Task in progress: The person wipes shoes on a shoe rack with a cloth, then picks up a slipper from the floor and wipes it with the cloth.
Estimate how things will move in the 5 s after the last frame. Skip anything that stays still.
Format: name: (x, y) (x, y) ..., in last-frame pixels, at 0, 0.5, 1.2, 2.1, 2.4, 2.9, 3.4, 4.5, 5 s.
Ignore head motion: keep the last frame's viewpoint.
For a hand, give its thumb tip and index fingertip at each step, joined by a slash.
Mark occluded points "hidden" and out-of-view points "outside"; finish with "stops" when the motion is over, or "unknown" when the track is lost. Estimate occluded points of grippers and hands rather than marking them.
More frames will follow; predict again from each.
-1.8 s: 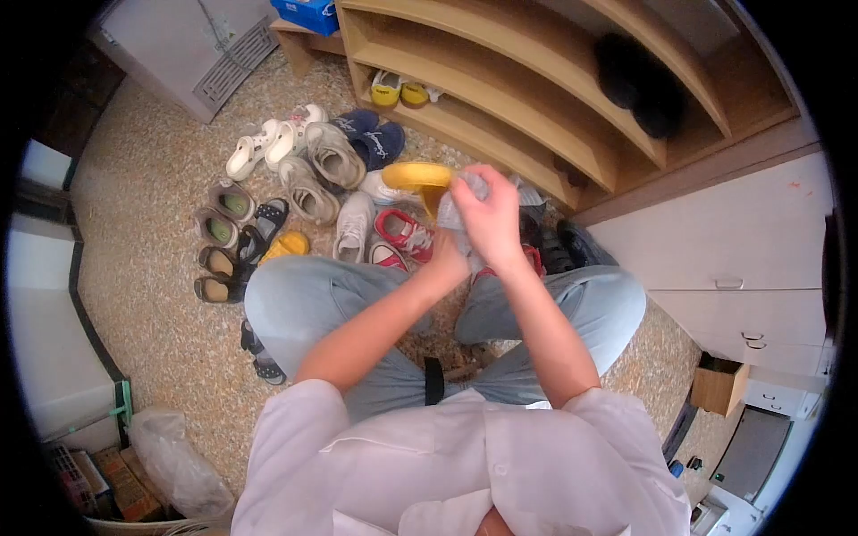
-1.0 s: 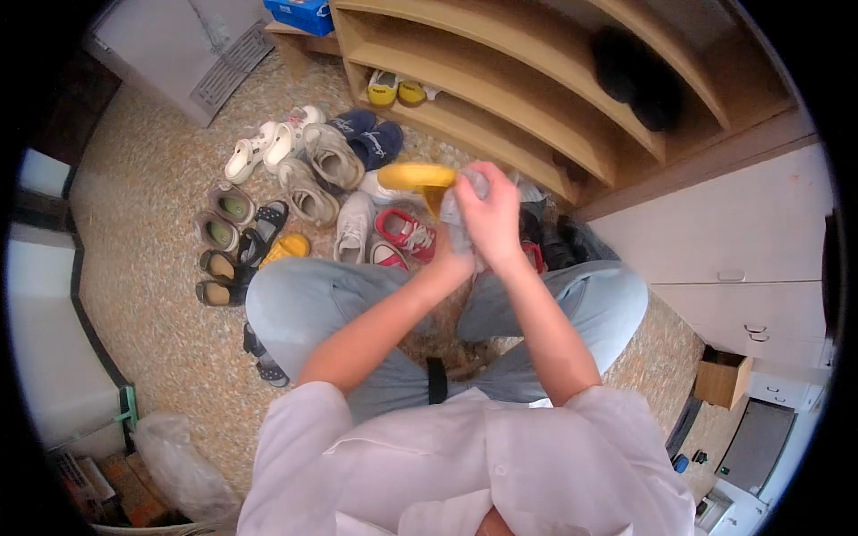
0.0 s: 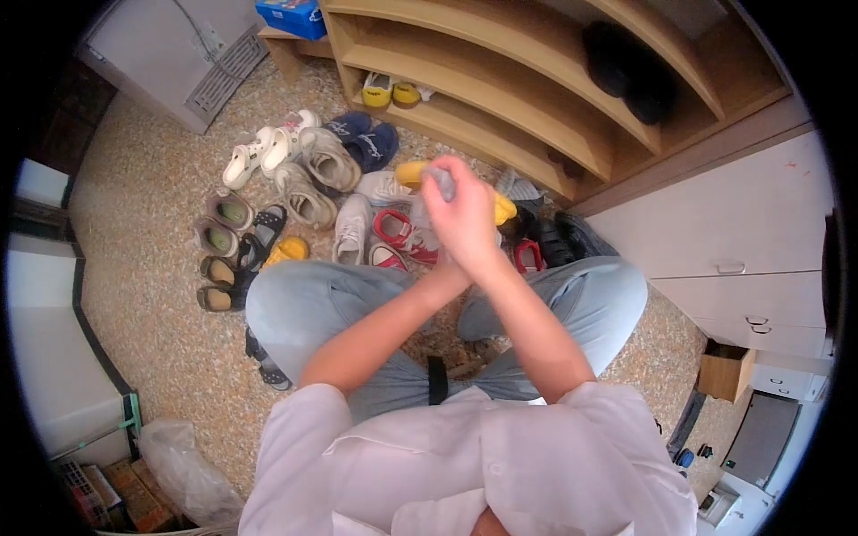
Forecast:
yellow slipper: (414, 174) (431, 174) (458, 114) (423, 75) (424, 78) (421, 85) (444, 68) (432, 84) (427, 82)
grey cloth: (424, 212) (512, 221) (508, 185) (466, 116) (471, 136) (526, 124) (502, 77) (477, 97) (496, 82)
left hand: (499, 245)/(496, 214) (464, 195)/(462, 178) (475, 126)/(474, 107) (444, 76)/(446, 73) (437, 81)/(443, 79) (441, 92)/(446, 88) (467, 85)/(461, 66) (474, 111)/(471, 84) (475, 115)/(466, 86)
right hand: (428, 179)/(436, 168) (543, 186)/(540, 183) (538, 132)/(521, 124) (477, 100)/(477, 98) (484, 118)/(490, 128) (532, 85)/(526, 79) (508, 98)/(504, 77) (491, 127)/(478, 94) (512, 109)/(500, 85)

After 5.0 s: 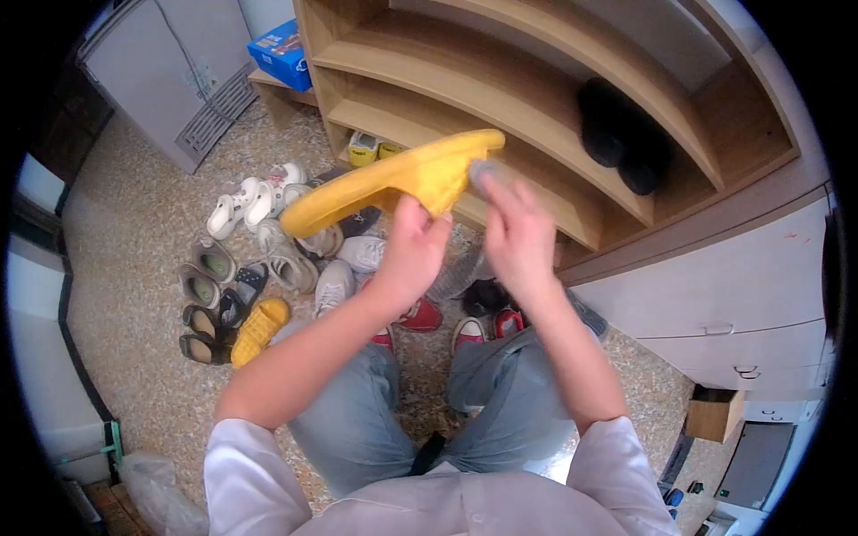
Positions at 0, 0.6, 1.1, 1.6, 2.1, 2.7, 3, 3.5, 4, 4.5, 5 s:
grey cloth: (479, 176) (480, 181) (492, 181) (482, 183) (457, 195) (448, 196) (444, 195) (472, 180) (447, 198) (433, 204) (440, 200)
right hand: (494, 207)/(483, 179) (495, 215)/(483, 186) (507, 199)/(495, 178) (502, 201)/(489, 182) (478, 219)/(460, 193) (471, 220)/(455, 197) (464, 222)/(446, 199) (492, 203)/(477, 178) (474, 219)/(454, 195) (466, 222)/(444, 201) (468, 221)/(447, 203)

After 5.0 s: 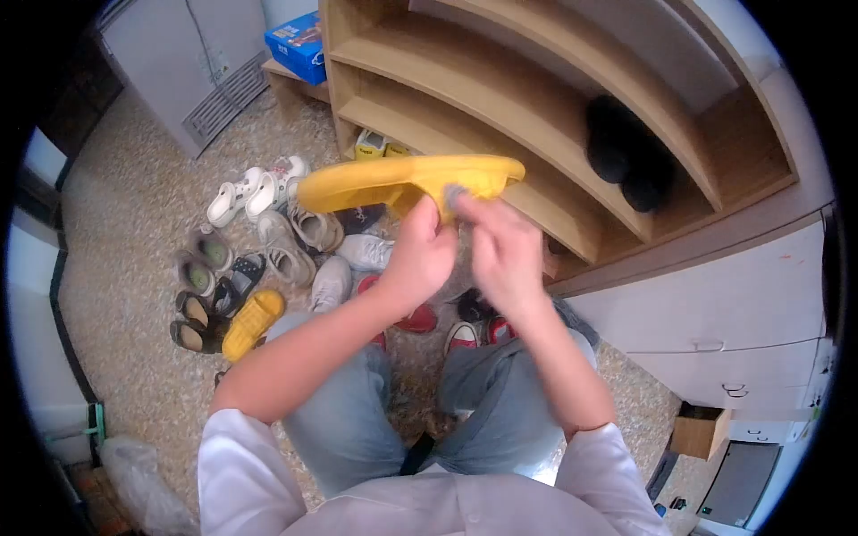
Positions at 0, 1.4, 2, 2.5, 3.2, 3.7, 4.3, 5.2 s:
grey cloth: (456, 200) (459, 195) (470, 237) (451, 248) (443, 187) (440, 203) (468, 178) (507, 256)
right hand: (480, 223)/(462, 203) (491, 216)/(471, 193) (489, 220)/(466, 199) (477, 238)/(454, 217) (460, 227)/(446, 197) (459, 239)/(443, 207) (483, 214)/(474, 183) (521, 202)/(512, 172)

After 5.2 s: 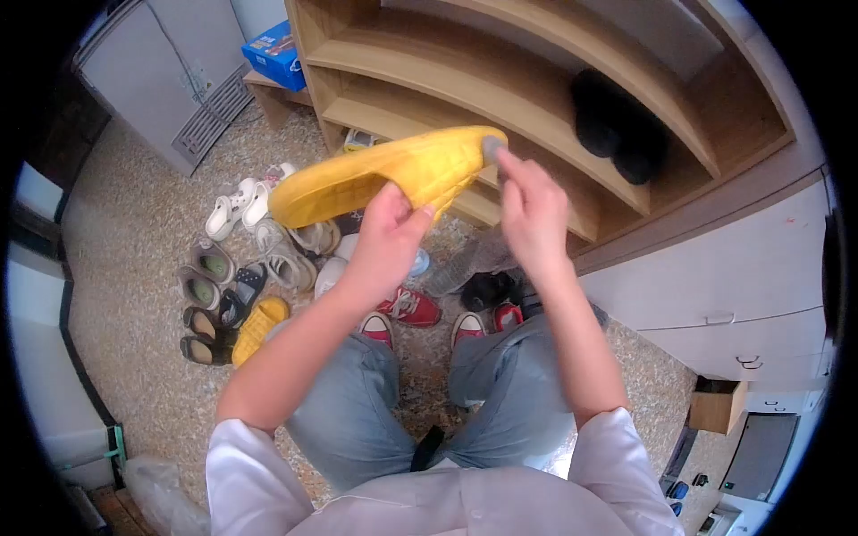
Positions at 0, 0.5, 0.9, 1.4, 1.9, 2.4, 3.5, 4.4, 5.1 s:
yellow slipper: (399, 166) (403, 166) (403, 168) (401, 169) (404, 173) (402, 181) (398, 186) (386, 190) (389, 194)
grey cloth: (493, 241) (486, 156) (474, 176) (483, 247) (497, 238) (470, 162) (448, 176) (478, 243) (472, 250)
left hand: (435, 206)/(436, 169) (437, 204)/(439, 169) (433, 205)/(435, 172) (432, 207)/(434, 173) (445, 213)/(444, 175) (449, 216)/(452, 203) (446, 226)/(447, 213) (441, 226)/(439, 225) (439, 238)/(437, 235)
right hand: (502, 184)/(490, 155) (504, 184)/(489, 152) (495, 197)/(480, 170) (503, 196)/(486, 168) (507, 189)/(490, 160) (494, 185)/(476, 162) (476, 197)/(460, 176) (497, 187)/(481, 171) (485, 199)/(468, 184)

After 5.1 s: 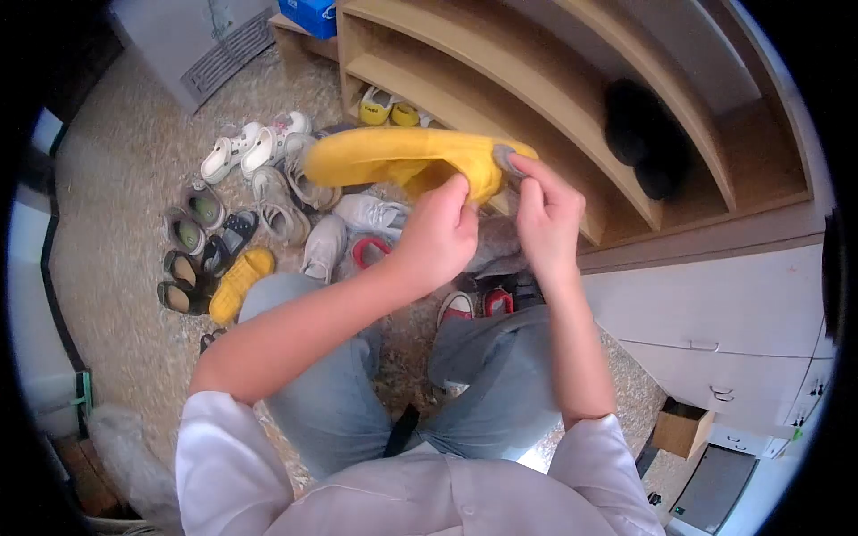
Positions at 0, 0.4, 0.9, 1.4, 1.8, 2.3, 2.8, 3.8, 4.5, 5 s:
yellow slipper: (422, 153) (424, 158) (422, 165) (427, 159) (425, 163) (422, 165) (428, 181) (462, 216) (446, 238) (432, 288)
grey cloth: (500, 228) (500, 225) (482, 165) (477, 175) (477, 171) (467, 176) (466, 179) (538, 241) (520, 252) (498, 231)
left hand: (467, 209)/(466, 206) (471, 214)/(467, 211) (468, 218)/(466, 213) (477, 223)/(483, 208) (476, 223)/(478, 212) (460, 225)/(469, 213) (457, 243)/(464, 236) (437, 238)/(446, 224) (458, 222)/(449, 224) (450, 275)/(438, 262)
right hand: (523, 179)/(508, 160) (521, 182)/(506, 165) (504, 184)/(486, 168) (505, 192)/(482, 177) (507, 185)/(483, 168) (493, 202)/(473, 184) (487, 213)/(466, 189) (556, 186)/(551, 155) (530, 206)/(514, 197) (510, 221)/(493, 200)

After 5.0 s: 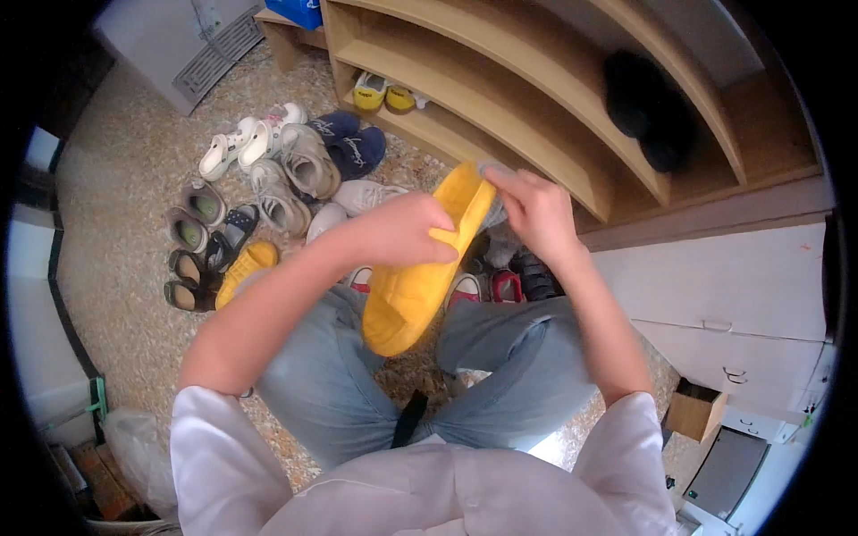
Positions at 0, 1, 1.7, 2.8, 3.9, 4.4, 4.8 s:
yellow slipper: (428, 271) (437, 230) (440, 229) (438, 206) (435, 156) (432, 171) (424, 182)
grey cloth: (496, 208) (467, 219) (478, 223) (520, 229) (526, 224) (496, 168) (503, 160)
left hand: (446, 256)/(433, 243) (444, 234)/(423, 227) (448, 238)/(429, 232) (453, 226)/(427, 220) (427, 135)/(436, 127) (438, 139)/(444, 131) (444, 154)/(447, 139)
right hand: (508, 196)/(489, 175) (490, 222)/(467, 200) (495, 206)/(473, 182) (534, 172)/(528, 161) (538, 181)/(529, 160) (503, 195)/(498, 171) (511, 189)/(499, 159)

